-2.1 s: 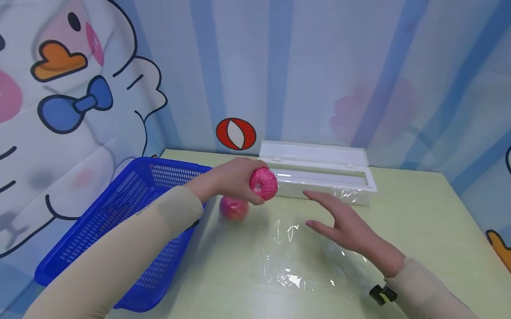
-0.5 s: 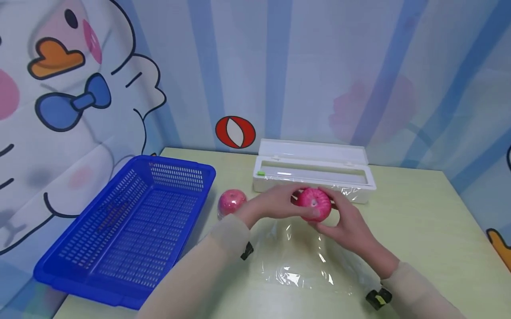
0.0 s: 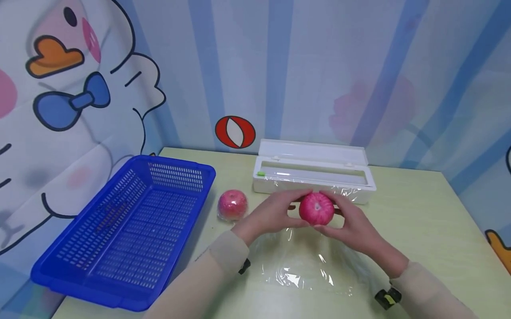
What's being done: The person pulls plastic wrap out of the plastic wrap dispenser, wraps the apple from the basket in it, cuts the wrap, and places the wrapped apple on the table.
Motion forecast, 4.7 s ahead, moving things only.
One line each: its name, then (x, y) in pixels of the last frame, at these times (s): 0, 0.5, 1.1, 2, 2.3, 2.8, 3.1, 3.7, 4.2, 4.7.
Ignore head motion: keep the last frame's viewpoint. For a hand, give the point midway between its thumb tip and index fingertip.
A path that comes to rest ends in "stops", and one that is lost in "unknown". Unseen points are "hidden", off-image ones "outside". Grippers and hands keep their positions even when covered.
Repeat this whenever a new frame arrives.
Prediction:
clear plastic wrap sheet: (311, 250) (311, 250) (311, 250) (311, 250) (311, 250) (312, 243) (312, 240) (313, 238) (314, 231) (315, 218)
left hand: (309, 204) (306, 208) (304, 212) (292, 221) (288, 238) (269, 270) (264, 267) (260, 260) (264, 246) (270, 220)
right hand: (311, 206) (308, 209) (308, 214) (320, 219) (325, 240) (329, 274) (330, 277) (333, 280) (338, 258) (338, 225)

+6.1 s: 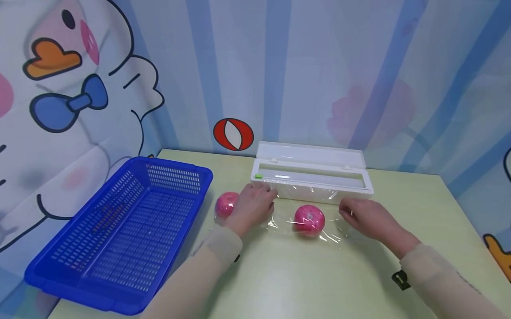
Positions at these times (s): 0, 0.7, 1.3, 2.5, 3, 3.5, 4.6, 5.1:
deep pink apple: (309, 221) (310, 219) (309, 219) (310, 213) (310, 211) (312, 209) (316, 205) (319, 201)
clear plastic wrap sheet: (309, 214) (314, 213) (310, 212) (311, 208) (311, 206) (313, 205) (317, 202) (321, 199)
left hand: (272, 198) (304, 218) (304, 216) (304, 208) (305, 205) (307, 205) (308, 200) (310, 201)
right hand: (335, 210) (329, 203) (312, 218) (308, 208) (308, 206) (310, 206) (311, 202) (314, 198)

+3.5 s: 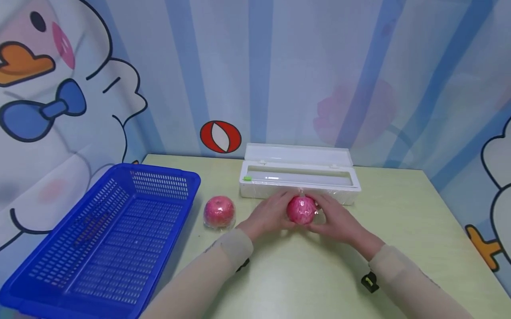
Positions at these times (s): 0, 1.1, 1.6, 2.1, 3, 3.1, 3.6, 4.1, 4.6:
deep pink apple: (302, 209) (305, 205) (308, 201) (310, 199) (312, 197) (313, 197) (312, 193) (311, 188) (311, 185)
clear plastic wrap sheet: (303, 205) (307, 202) (311, 199) (314, 197) (317, 196) (317, 196) (314, 192) (313, 187) (313, 185)
left hand: (296, 205) (297, 200) (299, 201) (304, 197) (308, 193) (308, 193) (307, 190) (308, 186) (307, 182)
right hand: (300, 206) (301, 202) (304, 198) (306, 197) (310, 195) (313, 193) (313, 195) (308, 190) (307, 185)

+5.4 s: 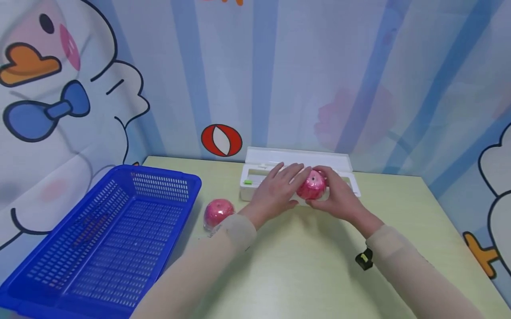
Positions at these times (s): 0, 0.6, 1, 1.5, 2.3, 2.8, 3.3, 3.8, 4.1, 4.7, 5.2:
deep pink apple: (311, 184) (312, 179) (313, 175) (314, 166) (316, 153) (319, 139) (322, 128) (325, 120) (325, 118) (328, 126) (330, 160)
clear plastic wrap sheet: (313, 184) (316, 179) (316, 176) (317, 168) (318, 158) (321, 146) (325, 136) (328, 130) (329, 128) (332, 136) (333, 166)
left hand: (300, 185) (299, 174) (299, 170) (301, 162) (303, 151) (306, 140) (308, 131) (311, 123) (312, 121) (314, 128) (314, 156)
right hand: (305, 183) (306, 178) (307, 174) (307, 166) (308, 154) (311, 142) (313, 132) (317, 124) (317, 122) (319, 130) (321, 160)

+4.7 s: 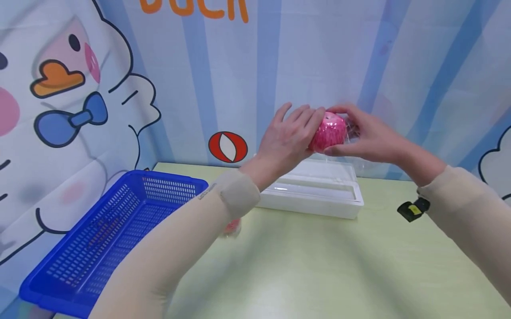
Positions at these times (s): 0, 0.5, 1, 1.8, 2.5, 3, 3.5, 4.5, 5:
deep pink apple: (328, 132) (330, 164) (323, 214) (311, 250) (308, 252) (308, 252) (306, 245) (306, 228) (305, 223)
clear plastic wrap sheet: (332, 141) (334, 169) (327, 211) (312, 239) (308, 237) (308, 237) (308, 236) (306, 222) (306, 218)
left hand: (315, 134) (316, 160) (310, 207) (302, 242) (300, 245) (301, 246) (300, 241) (301, 221) (302, 216)
right hand: (320, 136) (322, 164) (316, 210) (306, 242) (314, 248) (320, 254) (321, 238) (301, 223) (302, 215)

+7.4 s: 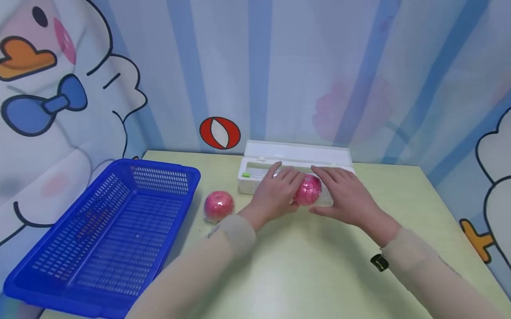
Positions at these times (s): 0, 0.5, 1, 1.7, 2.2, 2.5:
deep pink apple: (307, 190) (308, 174) (313, 146) (314, 155) (307, 208) (302, 215)
clear plastic wrap sheet: (308, 189) (308, 175) (313, 152) (315, 160) (307, 205) (302, 210)
left hand: (297, 189) (300, 173) (303, 149) (305, 157) (299, 204) (298, 208)
right hand: (306, 188) (308, 174) (312, 150) (313, 159) (306, 205) (302, 210)

